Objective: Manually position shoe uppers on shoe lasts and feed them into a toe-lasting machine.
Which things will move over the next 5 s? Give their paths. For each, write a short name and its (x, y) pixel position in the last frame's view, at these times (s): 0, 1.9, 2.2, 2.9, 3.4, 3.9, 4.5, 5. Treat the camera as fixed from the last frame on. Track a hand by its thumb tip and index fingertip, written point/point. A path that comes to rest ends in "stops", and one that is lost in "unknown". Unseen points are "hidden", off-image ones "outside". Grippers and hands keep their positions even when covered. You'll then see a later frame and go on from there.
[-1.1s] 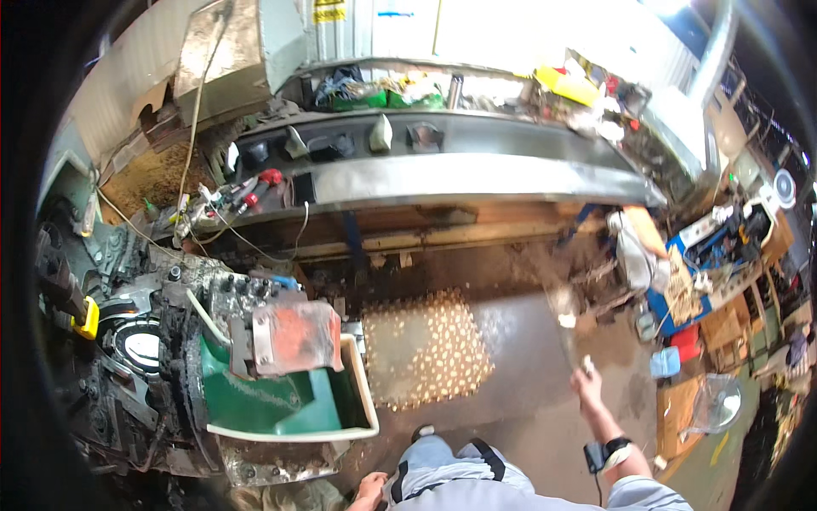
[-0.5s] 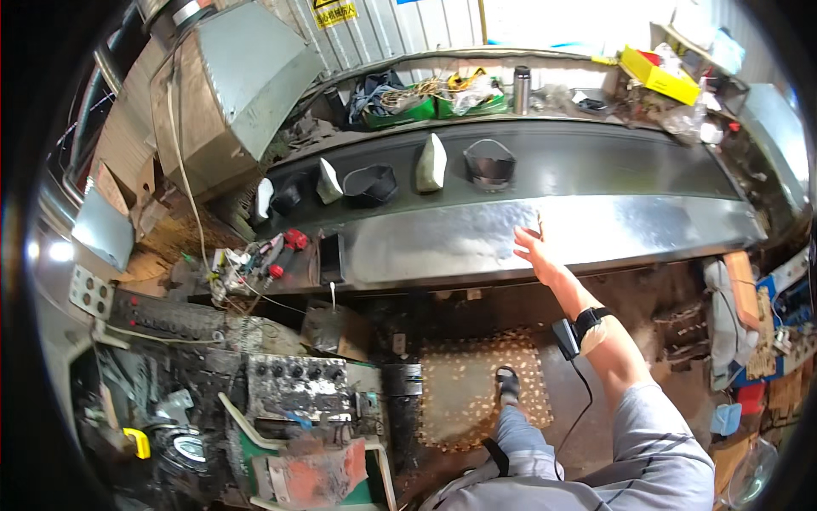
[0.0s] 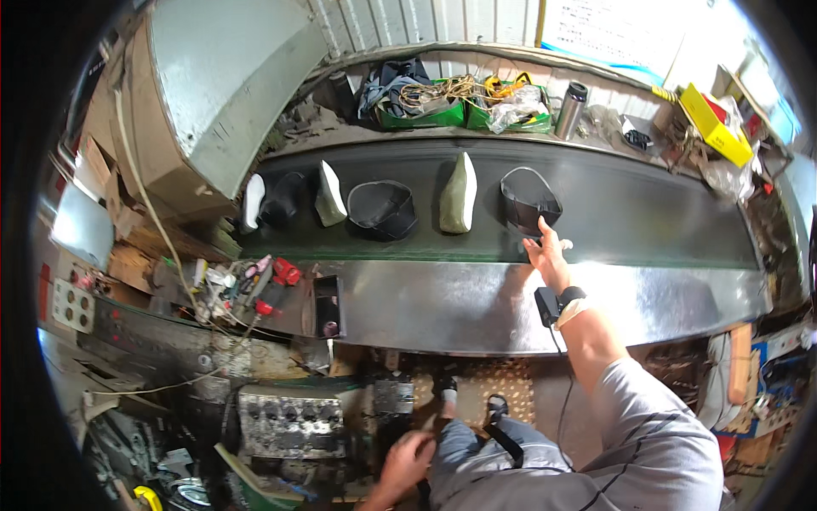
black leather shoe upper: (530, 204) (495, 325) (496, 317) (476, 346) (306, 469) (218, 509) (209, 492) (212, 489)
green shoe last: (458, 194) hidden (511, 350) (504, 388) (354, 502) outside outside outside
left hand: (435, 445)/(430, 437) (479, 274)/(476, 281) (478, 260)/(471, 264) (459, 293)/(446, 296) (230, 451)/(238, 448) outside (218, 510)/(223, 501) (224, 506)/(227, 498)
right hand: (541, 217)/(564, 240) (508, 397)/(511, 389) (499, 367)/(534, 329) (510, 369)/(523, 338) (304, 458)/(297, 445) (217, 496)/(215, 488) (209, 477)/(211, 470) (215, 476)/(213, 462)

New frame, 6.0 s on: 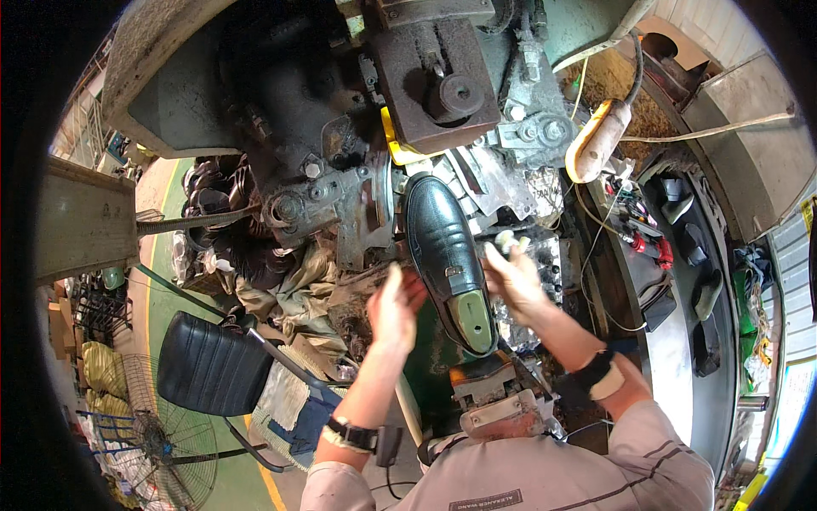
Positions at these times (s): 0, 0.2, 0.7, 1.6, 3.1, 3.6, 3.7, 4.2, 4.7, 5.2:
black leather shoe upper: (443, 245) (443, 245) (443, 245) (443, 245) (443, 245) (443, 245) (443, 245) (443, 245) (447, 244) (533, 420)
green shoe last: (472, 319) (472, 319) (472, 319) (472, 319) (472, 319) (472, 319) (472, 319) (472, 319) (464, 293) (583, 388)
left hand: (390, 268)/(404, 269) (333, 341)/(342, 346) (361, 370)/(363, 368) unknown
right hand: (495, 246)/(497, 239) (562, 268)/(574, 259) (603, 268)/(605, 254) unknown

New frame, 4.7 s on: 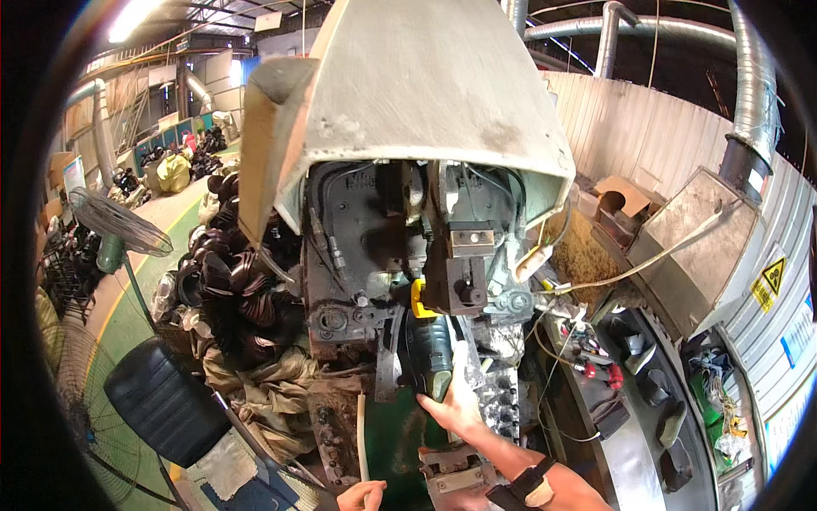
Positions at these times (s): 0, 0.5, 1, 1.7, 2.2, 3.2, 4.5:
black leather shoe upper: (429, 347) (493, 455) (619, 474) hidden hidden hidden hidden
green shoe last: (438, 383) (535, 459) outside hidden hidden hidden hidden
black leather shoe upper: (675, 465) (675, 465) (675, 465) (675, 465) (683, 472) outside (701, 460)
green shoe last: (671, 423) (671, 423) (671, 423) (671, 423) (671, 423) (668, 481) (710, 485)
left hand: (380, 488)/(381, 484) (496, 434)/(479, 399) (613, 436)/(602, 434) (507, 507)/(498, 499) (623, 482)/(619, 475) (629, 506)/(635, 510) (702, 454)/(697, 463)
right hand: (421, 400)/(467, 350) outside/(536, 458) outside/(624, 498) unknown

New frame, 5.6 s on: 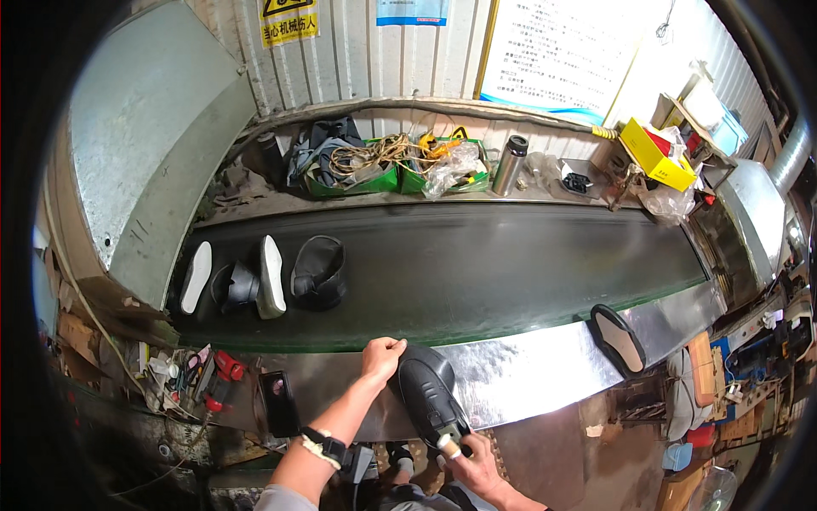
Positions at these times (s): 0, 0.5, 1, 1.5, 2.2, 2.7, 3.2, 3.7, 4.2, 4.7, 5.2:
black leather shoe upper: (430, 393) (442, 414) (414, 430) outside outside outside outside outside outside outside outside
green shoe last: (448, 436) (470, 454) (453, 477) outside hidden hidden hidden outside hidden outside outside
left hand: (405, 342)/(401, 349) (424, 371)/(406, 373) (379, 385)/(369, 385) outside unknown
right hand: (446, 462)/(449, 444) (461, 469)/(479, 432) (454, 462)/(455, 417) outside outside outside outside outside outside outside/(230, 504) (250, 486)/(243, 459)

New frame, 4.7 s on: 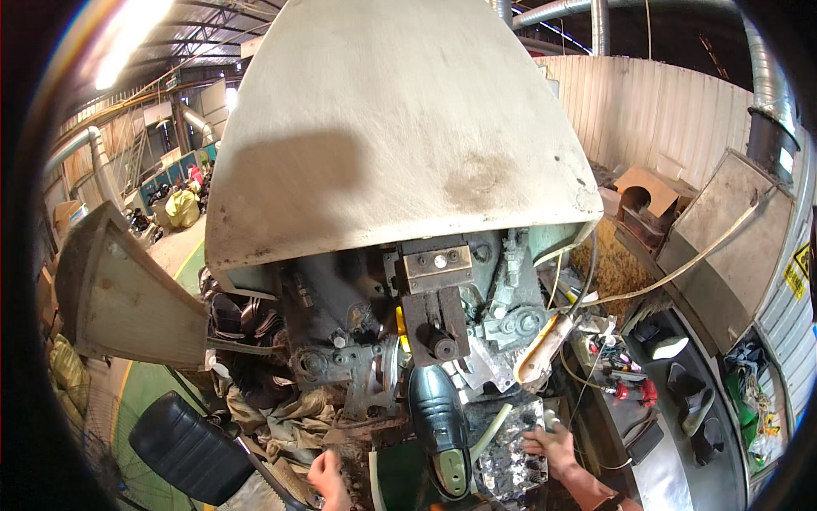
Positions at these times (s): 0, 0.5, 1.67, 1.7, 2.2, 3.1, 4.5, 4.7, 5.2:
black leather shoe upper: (709, 441) (709, 441) (709, 441) (709, 441) (715, 463) outside outside outside outside
green shoe last: (697, 411) (697, 411) (697, 411) (697, 411) (697, 411) (705, 478) outside stops
left hand: (331, 452)/(333, 454) (311, 470)/(305, 469) outside outside (647, 491)/(648, 483) (670, 489)/(681, 491) (666, 503)/(657, 492) (664, 510)/(657, 495) (679, 482)/(667, 478)
right hand: (534, 429)/(542, 421) (537, 429)/(554, 417) (689, 488)/(692, 496) (690, 484)/(692, 494) (710, 477)/(709, 482) outside outside outside outside

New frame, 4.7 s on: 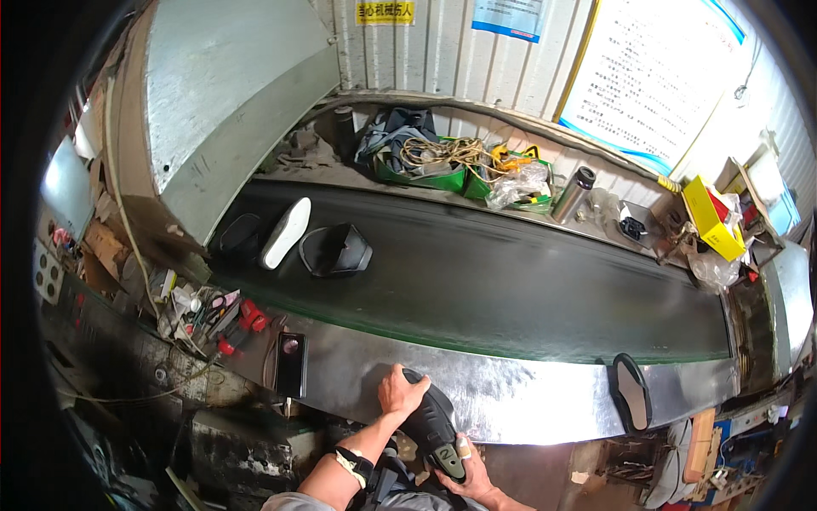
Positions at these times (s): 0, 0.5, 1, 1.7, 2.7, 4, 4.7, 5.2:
black leather shoe upper: (430, 419) (385, 441) outside outside stops
green shoe last: (448, 461) (421, 490) outside outside outside stops
left hand: (428, 379)/(402, 368) (362, 385)/(347, 387) (159, 492)/(157, 496) outside outside outside outside unknown
right hand: (440, 472)/(461, 436) (414, 427)/(428, 405) (232, 495)/(229, 486) outside/(167, 507) (164, 498)/(161, 485) (237, 433)/(240, 405) (241, 418)/(235, 391) unknown

